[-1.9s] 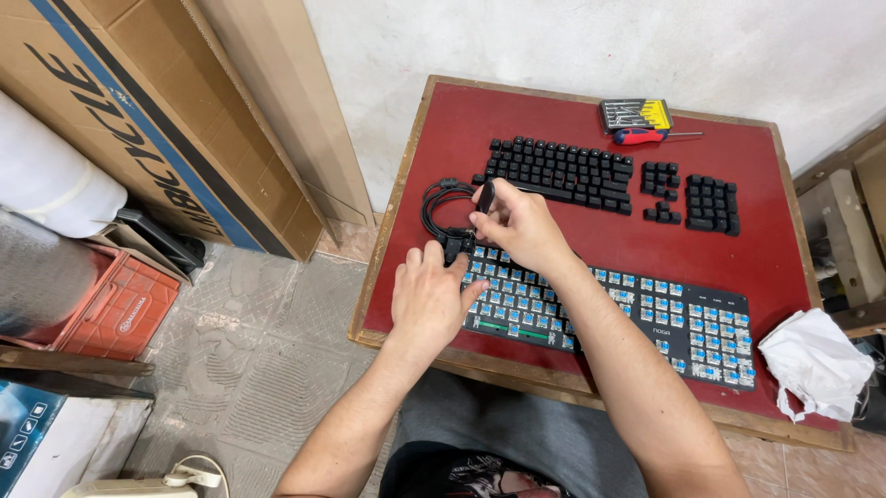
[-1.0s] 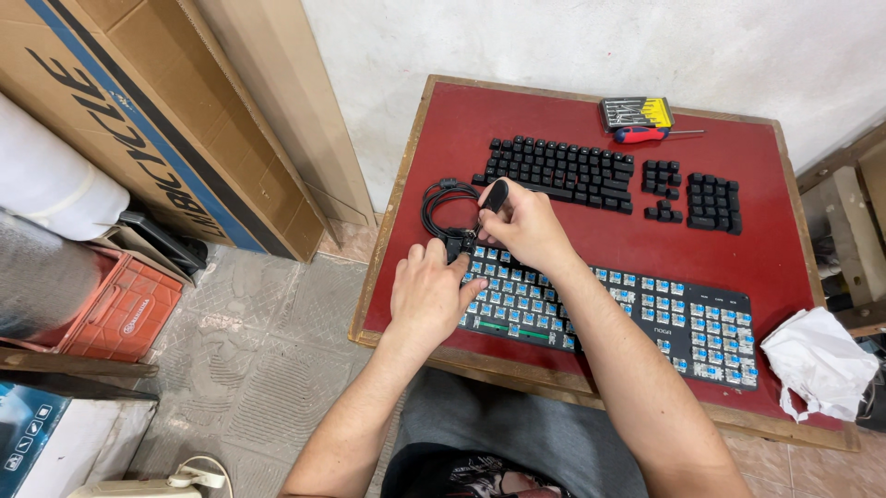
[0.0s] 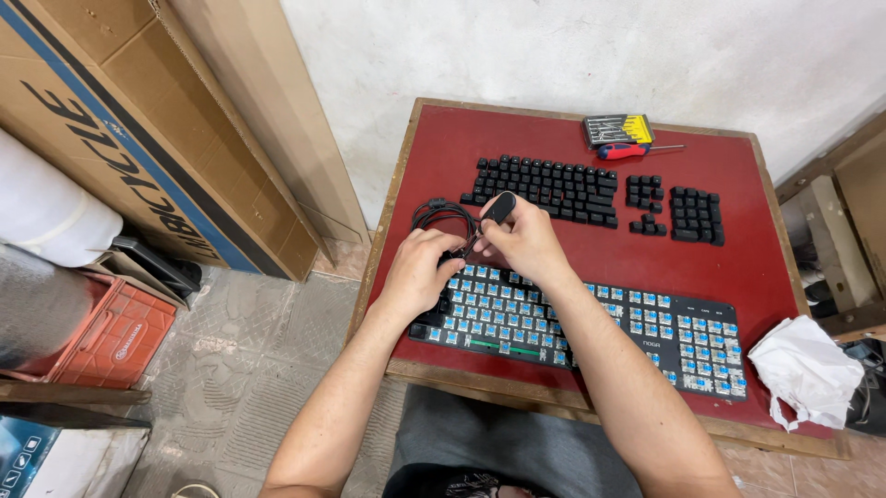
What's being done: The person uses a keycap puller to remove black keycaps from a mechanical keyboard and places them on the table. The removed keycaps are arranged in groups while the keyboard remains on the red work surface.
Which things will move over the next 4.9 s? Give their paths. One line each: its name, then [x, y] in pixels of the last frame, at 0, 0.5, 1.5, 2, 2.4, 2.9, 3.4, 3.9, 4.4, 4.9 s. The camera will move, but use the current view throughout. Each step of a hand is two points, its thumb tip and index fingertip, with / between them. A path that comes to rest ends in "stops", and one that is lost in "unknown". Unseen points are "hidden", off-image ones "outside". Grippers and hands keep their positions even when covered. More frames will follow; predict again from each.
black-handled wire keycap puller: [491, 219] [496, 217] [490, 235] [493, 241] [496, 241] [522, 222] [605, 209] [610, 215] [615, 212] [639, 204]
black keycap: [458, 253] [455, 243] [445, 224] [446, 230] [455, 214] [472, 183] [482, 168] [489, 156] [488, 159] [483, 162]
left hand: [462, 263]/[465, 243] [458, 248]/[459, 230] [446, 232]/[447, 212] [454, 235]/[454, 219] [458, 222]/[458, 208] [474, 203]/[469, 173] [476, 137]/[480, 129] [493, 145]/[497, 144] [496, 146]/[500, 147] [489, 140]/[492, 141]
right hand: [484, 225]/[476, 218] [493, 220]/[485, 210] [483, 230]/[475, 224] [483, 236]/[473, 230] [482, 236]/[473, 229] [514, 218]/[505, 215] [594, 213]/[585, 204] [602, 216]/[591, 206] [608, 211]/[597, 203] [636, 204]/[626, 194]

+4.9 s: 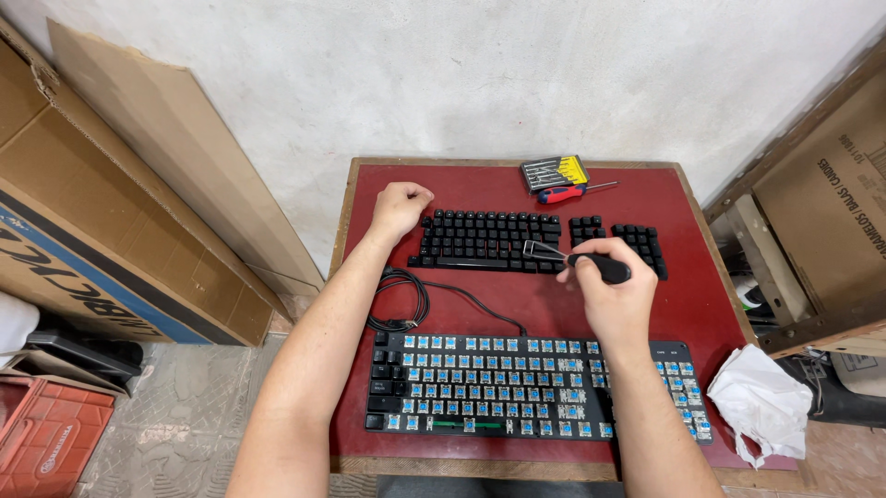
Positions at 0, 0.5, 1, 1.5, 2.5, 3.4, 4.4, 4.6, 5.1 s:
black-handled wire keycap puller: [580, 261] [579, 261] [474, 302] [405, 314] [404, 304] [444, 270] [422, 297] [447, 276] [464, 270]
black keycap: [381, 338] [381, 338] [381, 338] [381, 338] [381, 338] [361, 319] [392, 333] hidden hidden
blue keyboard switch: hidden hidden hidden hidden hidden [358, 317] [383, 325] [379, 314] [382, 335]
left hand: [429, 195]/[433, 195] [387, 231]/[387, 219] [363, 351]/[370, 336] [357, 366]/[374, 349] [368, 345]/[376, 334] [367, 328]/[367, 311] [384, 331]/[387, 319] [381, 325]/[385, 307] [380, 341]/[382, 329]
right hand: [577, 262]/[566, 253] [578, 262]/[572, 253] [466, 312]/[460, 296] [390, 327]/[391, 318] [395, 312]/[391, 312] [421, 272]/[414, 287] [403, 324]/[407, 322] [426, 300]/[429, 294] [445, 289]/[443, 286]

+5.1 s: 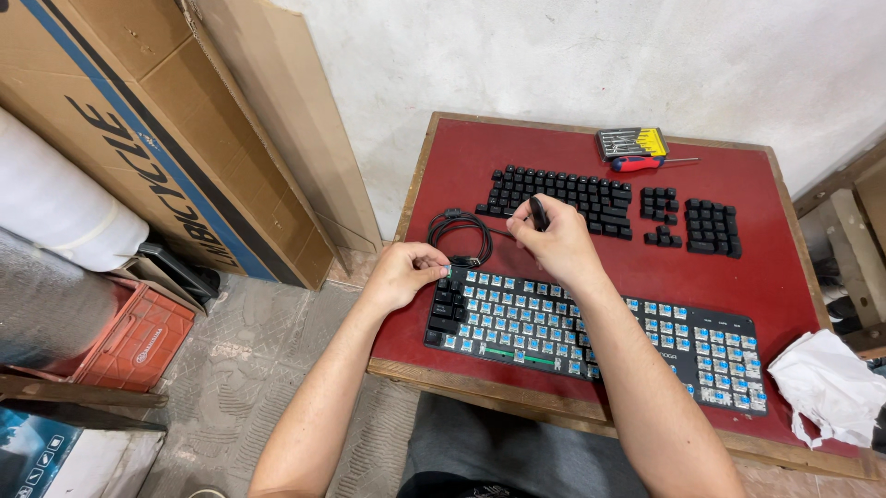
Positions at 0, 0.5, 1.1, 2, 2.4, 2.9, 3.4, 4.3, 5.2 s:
black-handled wire keycap puller: [536, 213] [536, 214] [516, 228] [516, 228] [514, 232] [513, 234] [516, 233] [549, 219] [547, 222]
left hand: [444, 275]/[448, 264] [448, 274]/[452, 268] [450, 268]/[452, 265] [451, 268]/[453, 264] [449, 268]/[455, 264] [452, 271]/[454, 264] [497, 272]/[500, 244] [477, 159]/[477, 150] [479, 172]/[484, 160]
right hand: [515, 229]/[513, 227] [515, 228]/[515, 227] [495, 252]/[503, 246] [489, 252]/[499, 249] [487, 255]/[498, 258] [485, 260]/[495, 258] [492, 252]/[497, 255] [533, 227]/[524, 234] [533, 229]/[524, 239]

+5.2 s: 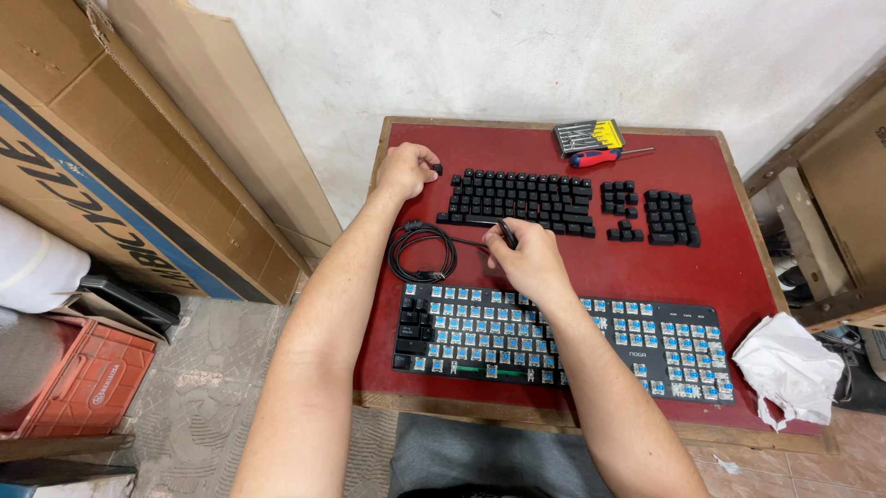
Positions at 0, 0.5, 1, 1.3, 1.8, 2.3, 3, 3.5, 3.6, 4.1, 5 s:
black-handled wire keycap puller: [505, 232] [506, 232] [522, 222] [512, 229] [498, 230] [507, 226] [516, 221] [466, 264] [430, 316] [403, 351] [403, 350]
left hand: [435, 179]/[439, 166] [433, 178]/[436, 154] [411, 204]/[416, 177] [416, 285]/[426, 262] [426, 339]/[424, 300] [460, 359]/[433, 302] [421, 384]/[398, 362] [412, 380]/[396, 368] [412, 381]/[395, 370] [404, 385]/[397, 389] [404, 387]/[400, 388]
right hand: [492, 241]/[484, 252] [494, 239]/[486, 250] [506, 219]/[495, 234] [496, 227]/[485, 231] [501, 221]/[481, 238] [514, 215]/[486, 231] [504, 212]/[493, 230] [454, 267]/[456, 269] [424, 312]/[423, 309] [399, 362]/[394, 354] [404, 366]/[400, 353]

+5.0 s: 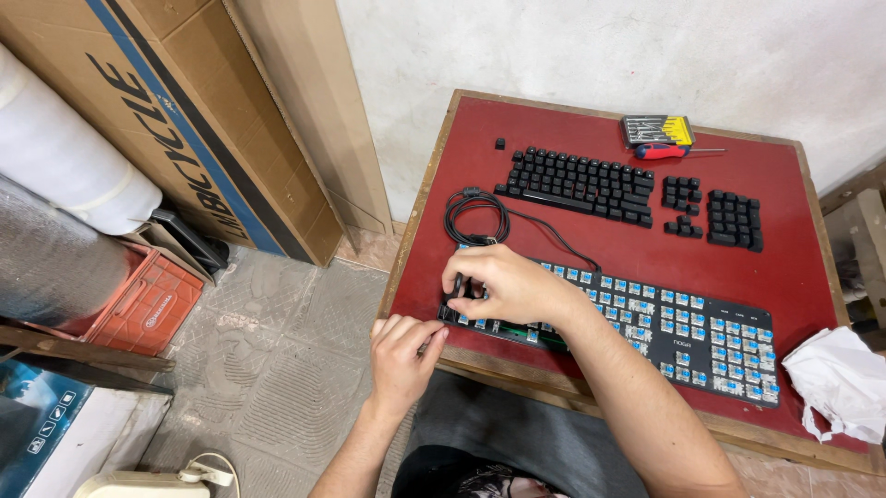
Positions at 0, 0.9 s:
black-handled wire keycap puller: [455, 289] [439, 282]
right hand: [454, 304]/[452, 291] [435, 298]/[442, 287]

